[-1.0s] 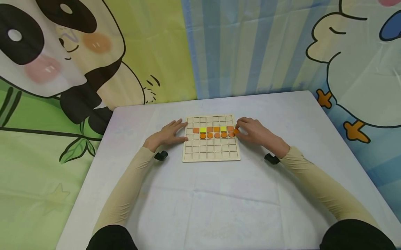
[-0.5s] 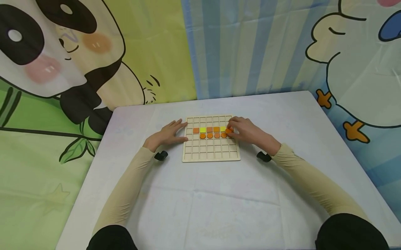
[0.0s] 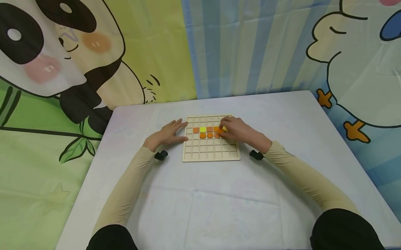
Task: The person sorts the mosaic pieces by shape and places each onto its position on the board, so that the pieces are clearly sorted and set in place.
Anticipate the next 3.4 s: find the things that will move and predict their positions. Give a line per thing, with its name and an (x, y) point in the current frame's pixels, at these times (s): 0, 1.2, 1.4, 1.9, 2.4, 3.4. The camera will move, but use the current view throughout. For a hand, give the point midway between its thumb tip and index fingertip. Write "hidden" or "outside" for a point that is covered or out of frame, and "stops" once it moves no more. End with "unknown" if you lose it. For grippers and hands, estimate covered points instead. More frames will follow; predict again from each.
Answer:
round orange mosaic piece: (221, 131) (203, 133) (201, 134) (197, 136) (195, 136) hidden
right hand: (219, 133) (202, 134) (200, 135) (195, 137) (193, 138) unknown

